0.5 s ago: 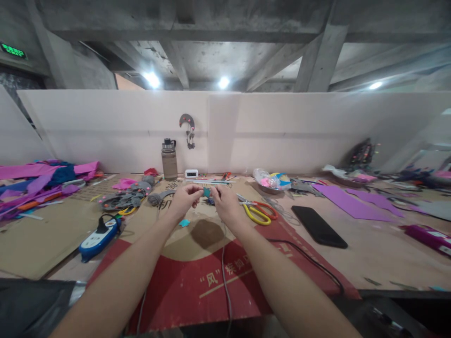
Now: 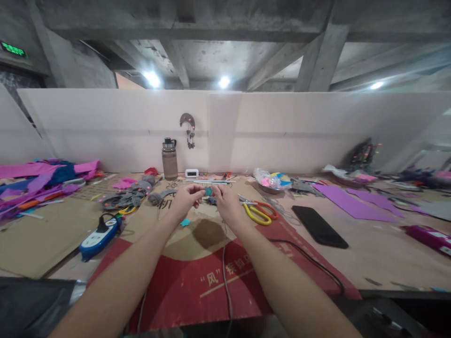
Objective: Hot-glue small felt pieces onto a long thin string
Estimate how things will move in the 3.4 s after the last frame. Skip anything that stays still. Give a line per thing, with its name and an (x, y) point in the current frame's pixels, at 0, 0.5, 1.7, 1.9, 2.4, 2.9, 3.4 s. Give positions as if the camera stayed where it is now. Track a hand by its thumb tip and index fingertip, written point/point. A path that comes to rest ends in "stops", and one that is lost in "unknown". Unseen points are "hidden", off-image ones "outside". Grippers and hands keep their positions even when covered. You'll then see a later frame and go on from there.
teal felt star on thin string: (209, 192) (208, 191) (211, 191) (201, 185) (194, 180) (189, 180) (186, 181)
blue hot glue gun: (211, 201) (211, 201) (211, 201) (211, 201) (211, 201) (221, 187) hidden
left hand: (206, 192)/(205, 191) (206, 192)/(204, 191) (211, 192)/(210, 193) (202, 185)/(199, 186) (193, 181)/(190, 180) (190, 181)/(187, 181) (186, 180)/(183, 181)
right hand: (213, 185)/(213, 195) (214, 187)/(214, 190) (216, 186)/(217, 188) (209, 189)/(209, 194) (225, 200)/(231, 204) (220, 199)/(221, 197) unknown

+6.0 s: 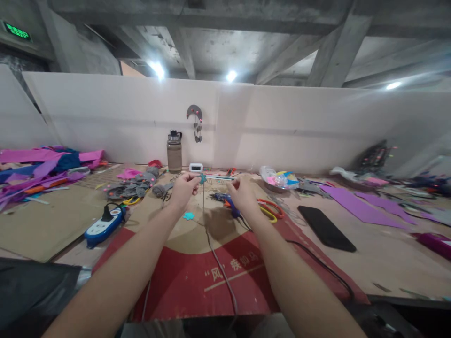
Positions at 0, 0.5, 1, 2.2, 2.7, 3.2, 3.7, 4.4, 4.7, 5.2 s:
teal felt star on thin string: (203, 178) (211, 182) (213, 184) (217, 183) (215, 182) (215, 183) (215, 183) (216, 184) (216, 185) (213, 192)
left hand: (203, 178)/(200, 179) (210, 182)/(206, 183) (213, 182)/(209, 183) (219, 186)/(215, 184) (217, 185)/(212, 189) (217, 185)/(214, 188) (217, 185)/(213, 188) (218, 188)/(215, 188) (208, 177)/(210, 181) (213, 186)/(212, 192)
right hand: (226, 184)/(230, 186) (217, 182)/(218, 180) (218, 182)/(219, 185) (222, 182)/(222, 186) (220, 181)/(221, 184) (219, 181)/(220, 187) (219, 181)/(220, 186) (220, 180)/(221, 185) (220, 181)/(221, 187) (216, 188)/(214, 191)

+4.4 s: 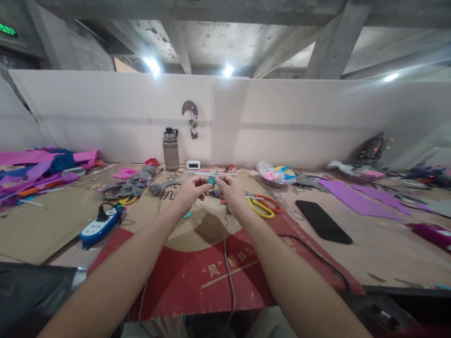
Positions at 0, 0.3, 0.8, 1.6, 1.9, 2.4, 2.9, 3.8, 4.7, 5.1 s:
teal felt star on thin string: (211, 181) (211, 183) (209, 190) (210, 184) (210, 187) (208, 184) (206, 181) (197, 172) (189, 175) (192, 176)
blue hot glue gun: (216, 194) (216, 194) (216, 194) (216, 194) (216, 194) hidden hidden (222, 192) (229, 166) (224, 172)
left hand: (214, 185)/(211, 185) (203, 175)/(206, 179) (209, 184)/(208, 190) (208, 181)/(205, 185) (207, 181)/(207, 187) (208, 186)/(204, 188) (209, 185)/(202, 185) (199, 175)/(195, 177) (192, 177)/(188, 180) (196, 178)/(192, 182)
right hand: (216, 178)/(217, 183) (216, 179)/(217, 184) (212, 186)/(210, 189) (213, 183)/(213, 186) (214, 184)/(215, 190) (211, 188)/(211, 180) (211, 187)/(211, 187) (222, 200)/(225, 199) (227, 177)/(227, 174) unknown

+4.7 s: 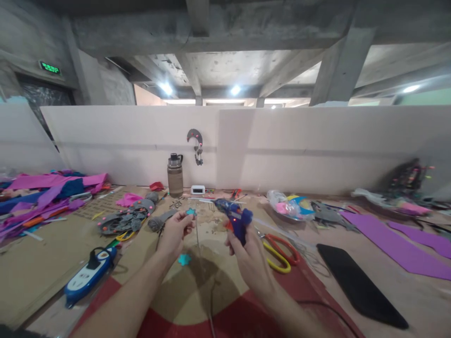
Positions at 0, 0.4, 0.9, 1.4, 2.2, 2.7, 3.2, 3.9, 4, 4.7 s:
teal felt star on thin string: (191, 212) (194, 214) (193, 214) (193, 212) (194, 213) (194, 213) (189, 212) (197, 213) (197, 213) (202, 217)
blue hot glue gun: (234, 215) (228, 221) (220, 228) (221, 228) (220, 229) (219, 229) (222, 233) (225, 238) (213, 239) (213, 239)
left hand: (194, 215)/(190, 218) (198, 218)/(194, 220) (197, 216)/(194, 219) (197, 216)/(193, 218) (196, 217)/(193, 219) (197, 217)/(193, 219) (192, 214)/(189, 216) (199, 217)/(195, 219) (199, 217)/(196, 218) (204, 222)/(201, 223)

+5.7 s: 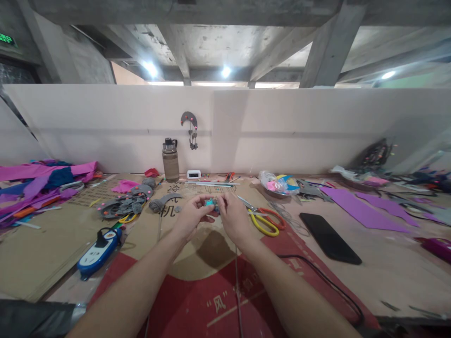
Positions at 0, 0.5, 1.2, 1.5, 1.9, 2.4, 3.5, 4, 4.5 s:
left hand: (215, 206)/(213, 198) (219, 208)/(217, 204) (220, 208)/(220, 208) (221, 207)/(220, 207) (219, 207)/(218, 209) (214, 203)/(211, 206) stops
right hand: (220, 197)/(219, 203) (219, 198)/(218, 206) (217, 199)/(216, 208) (216, 200)/(216, 210) (217, 199)/(218, 214) (217, 203)/(215, 198) (217, 203)/(212, 201) (218, 203)/(216, 201) (217, 203)/(216, 201)

